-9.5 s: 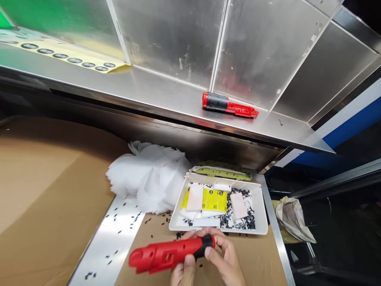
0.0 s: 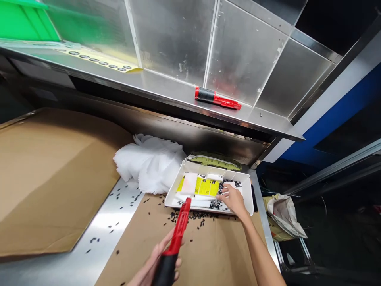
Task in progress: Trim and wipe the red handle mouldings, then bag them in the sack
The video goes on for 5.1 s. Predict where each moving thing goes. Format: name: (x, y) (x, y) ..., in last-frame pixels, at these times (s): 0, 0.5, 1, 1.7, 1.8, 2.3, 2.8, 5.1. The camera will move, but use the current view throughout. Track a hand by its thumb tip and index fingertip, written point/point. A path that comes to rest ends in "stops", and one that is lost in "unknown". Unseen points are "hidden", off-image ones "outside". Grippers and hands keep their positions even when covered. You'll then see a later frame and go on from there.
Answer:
red and black handle moulding: hidden hidden (236, 260) (238, 246) (239, 245) (237, 238) (236, 234) (239, 241)
white-pink wiping sponge: (230, 188) (252, 194) (296, 254) (265, 227) (269, 221) (266, 216) (266, 212) (272, 215)
right hand: (222, 192)/(225, 186) (239, 183)/(237, 183) (268, 256)/(264, 241) (251, 245)/(248, 229) (251, 246)/(248, 230) (250, 242)/(247, 227) (250, 236)/(245, 222) (246, 241)/(242, 226)

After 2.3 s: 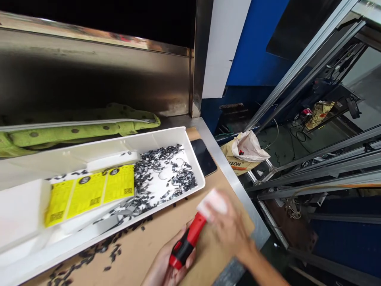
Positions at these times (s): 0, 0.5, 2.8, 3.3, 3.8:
white-pink wiping sponge: (212, 205) (208, 202) (220, 203) (217, 217) (225, 220)
left hand: (195, 229)/(195, 242) (190, 241)/(188, 243) (183, 228)/(197, 235) (190, 227)/(187, 246) (207, 245)/(203, 230)
right hand: (213, 223)/(203, 208) (208, 223)/(194, 210) (207, 226)/(196, 212) (208, 225)/(200, 209) (217, 225)/(206, 211)

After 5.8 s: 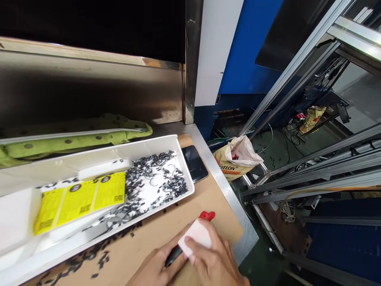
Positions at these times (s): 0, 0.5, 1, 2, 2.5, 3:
red and black handle moulding: (182, 248) (183, 248) (183, 240) (179, 243) (181, 242) (183, 245)
white-pink wiping sponge: (195, 239) (198, 240) (215, 210) (214, 223) (211, 212) (218, 216)
left hand: (192, 247)/(189, 230) (191, 251)/(194, 230) (182, 233)/(183, 227) (183, 232)/(185, 226) (187, 238)/(186, 228) (184, 234)/(189, 228)
right hand: (205, 238)/(194, 224) (205, 242)/(194, 229) (215, 217)/(208, 204) (214, 227)/(203, 216) (214, 226)/(202, 215) (217, 234)/(210, 216)

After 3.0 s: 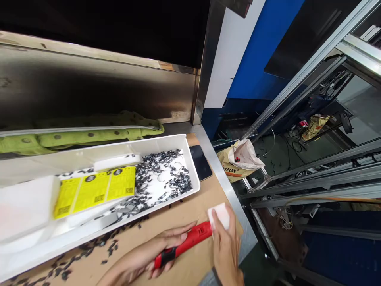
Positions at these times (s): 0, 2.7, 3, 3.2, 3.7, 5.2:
red and black handle moulding: (186, 243) hidden hidden hidden (344, 213) (326, 197)
right hand: (218, 235)/(212, 217) outside outside unknown

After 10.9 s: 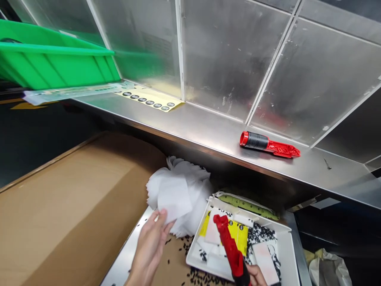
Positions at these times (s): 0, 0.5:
white foam sleeve: (174, 198) (209, 233)
left hand: (169, 211)/(170, 208) (204, 243)/(204, 240)

